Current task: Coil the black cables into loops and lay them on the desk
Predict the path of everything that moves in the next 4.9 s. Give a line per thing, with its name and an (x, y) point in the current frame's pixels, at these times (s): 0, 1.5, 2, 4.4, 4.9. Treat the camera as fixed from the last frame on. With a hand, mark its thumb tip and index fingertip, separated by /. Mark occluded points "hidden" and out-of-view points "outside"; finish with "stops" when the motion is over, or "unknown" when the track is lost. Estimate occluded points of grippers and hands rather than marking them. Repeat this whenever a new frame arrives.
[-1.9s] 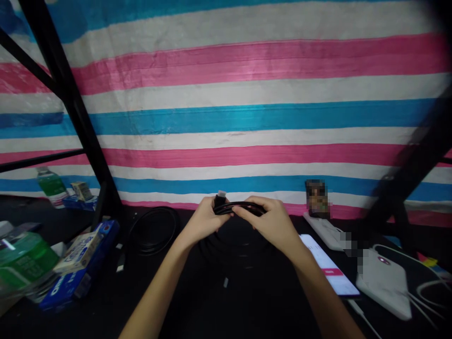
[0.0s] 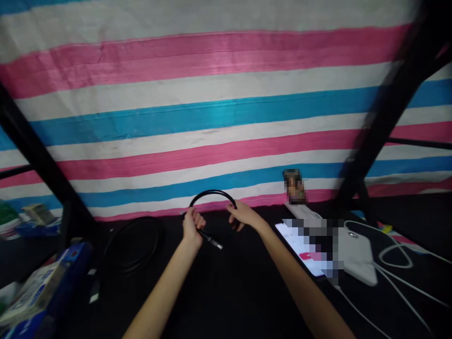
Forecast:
black HDMI cable: (213, 217) (218, 237) stops
black HDMI cable: (131, 244) (128, 249) (117, 239) (213, 195) (191, 202)
left hand: (194, 204)/(194, 214) (161, 240)/(151, 230) (129, 234)/(135, 236) unknown
right hand: (225, 207)/(224, 208) (231, 204)/(227, 203) (233, 208)/(228, 207) (276, 162)/(259, 168) (243, 179)/(234, 174)

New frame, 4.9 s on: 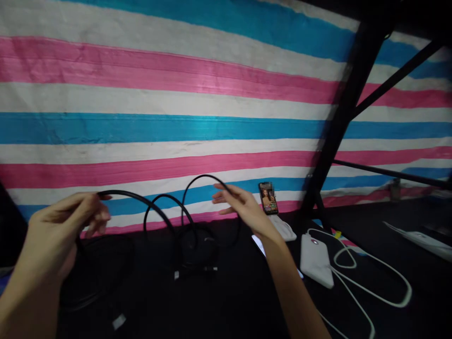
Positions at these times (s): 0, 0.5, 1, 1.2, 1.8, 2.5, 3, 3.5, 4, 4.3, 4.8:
black HDMI cable: (169, 215) (180, 228) (196, 231) (184, 233) (202, 196) (193, 207) (200, 228) (214, 193) (199, 201) (192, 212) (192, 230)
left hand: (103, 195)/(100, 211) (156, 199)/(155, 204) (179, 212)/(177, 214) (162, 206)/(154, 225) (176, 204)/(182, 216) (170, 207)/(171, 229) (172, 215)/(170, 220) (183, 200)/(153, 191) (182, 199)/(179, 224) (179, 201)/(163, 227) (193, 217)/(174, 237)
right hand: (223, 191)/(215, 186) (197, 213)/(185, 203) (203, 221)/(200, 209) (199, 210)/(194, 217) (234, 197)/(246, 222) (217, 199)/(215, 194) (217, 211)/(231, 225) (239, 189)/(253, 213) (222, 189)/(234, 205) (206, 202)/(212, 178) (199, 209)/(193, 200)

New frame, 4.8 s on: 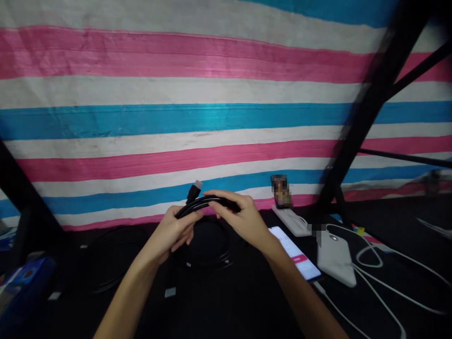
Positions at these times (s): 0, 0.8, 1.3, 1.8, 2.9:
black HDMI cable: (205, 224) (202, 199) (180, 193) (195, 177) (205, 227)
left hand: (205, 210)/(187, 231) (184, 213)/(179, 239) (162, 202)/(159, 231) (169, 193)/(180, 210) (212, 236)/(196, 263)
right hand: (212, 203)/(204, 193) (223, 197)/(236, 219) (195, 224)/(201, 202) (208, 224)/(214, 196) (222, 230)/(223, 220)

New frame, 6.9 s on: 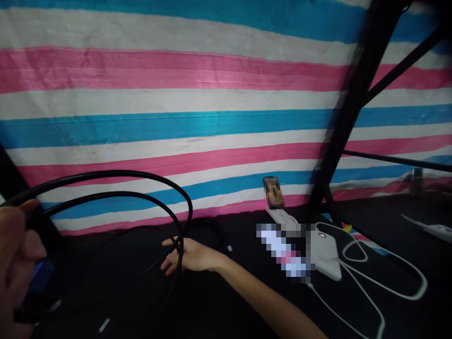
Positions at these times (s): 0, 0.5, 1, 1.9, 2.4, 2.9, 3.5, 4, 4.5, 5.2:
black HDMI cable: (113, 231) (143, 236) (186, 239) (176, 196) (167, 204) (180, 215) (194, 202) (207, 183) (189, 203) (183, 227)
right hand: (162, 261)/(159, 248) (183, 227)/(161, 224) (205, 209)/(190, 193) (257, 169)/(245, 167) (232, 183)/(224, 185) (202, 197)/(192, 190) (240, 171)/(230, 168) (381, 169)/(353, 157) (235, 176)/(225, 183) (187, 214)/(183, 216)

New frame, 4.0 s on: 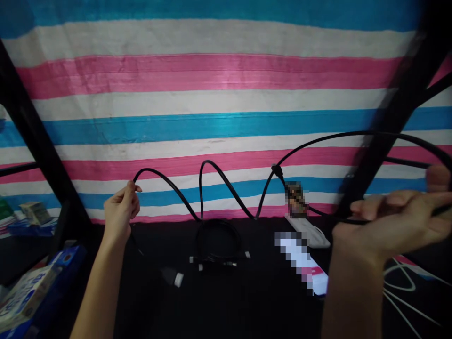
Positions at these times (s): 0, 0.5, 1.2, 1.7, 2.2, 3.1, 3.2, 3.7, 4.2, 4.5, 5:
black HDMI cable: (237, 188) (222, 206) (211, 233) (226, 221) (200, 201) (198, 197) (199, 195) (208, 218) (192, 212) (179, 192) (169, 192)
left hand: (136, 180)/(141, 191) (172, 193)/(166, 200) (202, 216)/(186, 188) (194, 203)/(188, 219) (172, 194)/(160, 222) (190, 201)/(182, 218) (185, 197)/(174, 217) (194, 203)/(178, 219) (177, 199)/(157, 217) (157, 189)/(145, 216) (153, 193)/(143, 220)
right hand: outside/(422, 170) (267, 183)/(254, 190) (214, 219)/(208, 220) (241, 198)/(233, 195) (224, 198)/(223, 223) (222, 201)/(225, 217) (224, 194)/(224, 196) (215, 199)/(208, 199) (210, 202)/(206, 212) (203, 212)/(200, 212) (200, 223)/(195, 220)

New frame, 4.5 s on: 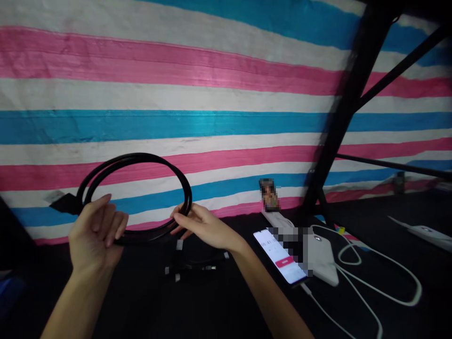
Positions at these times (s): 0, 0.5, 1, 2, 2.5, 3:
black HDMI cable: (134, 198) (123, 198) (151, 203) (193, 241) (196, 244) (196, 244)
left hand: (113, 196)/(94, 230) (109, 201)/(93, 235) (133, 207)/(120, 247) (185, 236)/(168, 275) (191, 231)/(183, 236) (184, 251)/(185, 248)
right hand: (172, 218)/(170, 218) (169, 230)/(165, 227) (183, 209)/(190, 187) (212, 236)/(212, 234) (210, 236)/(217, 231) (211, 242)/(220, 242)

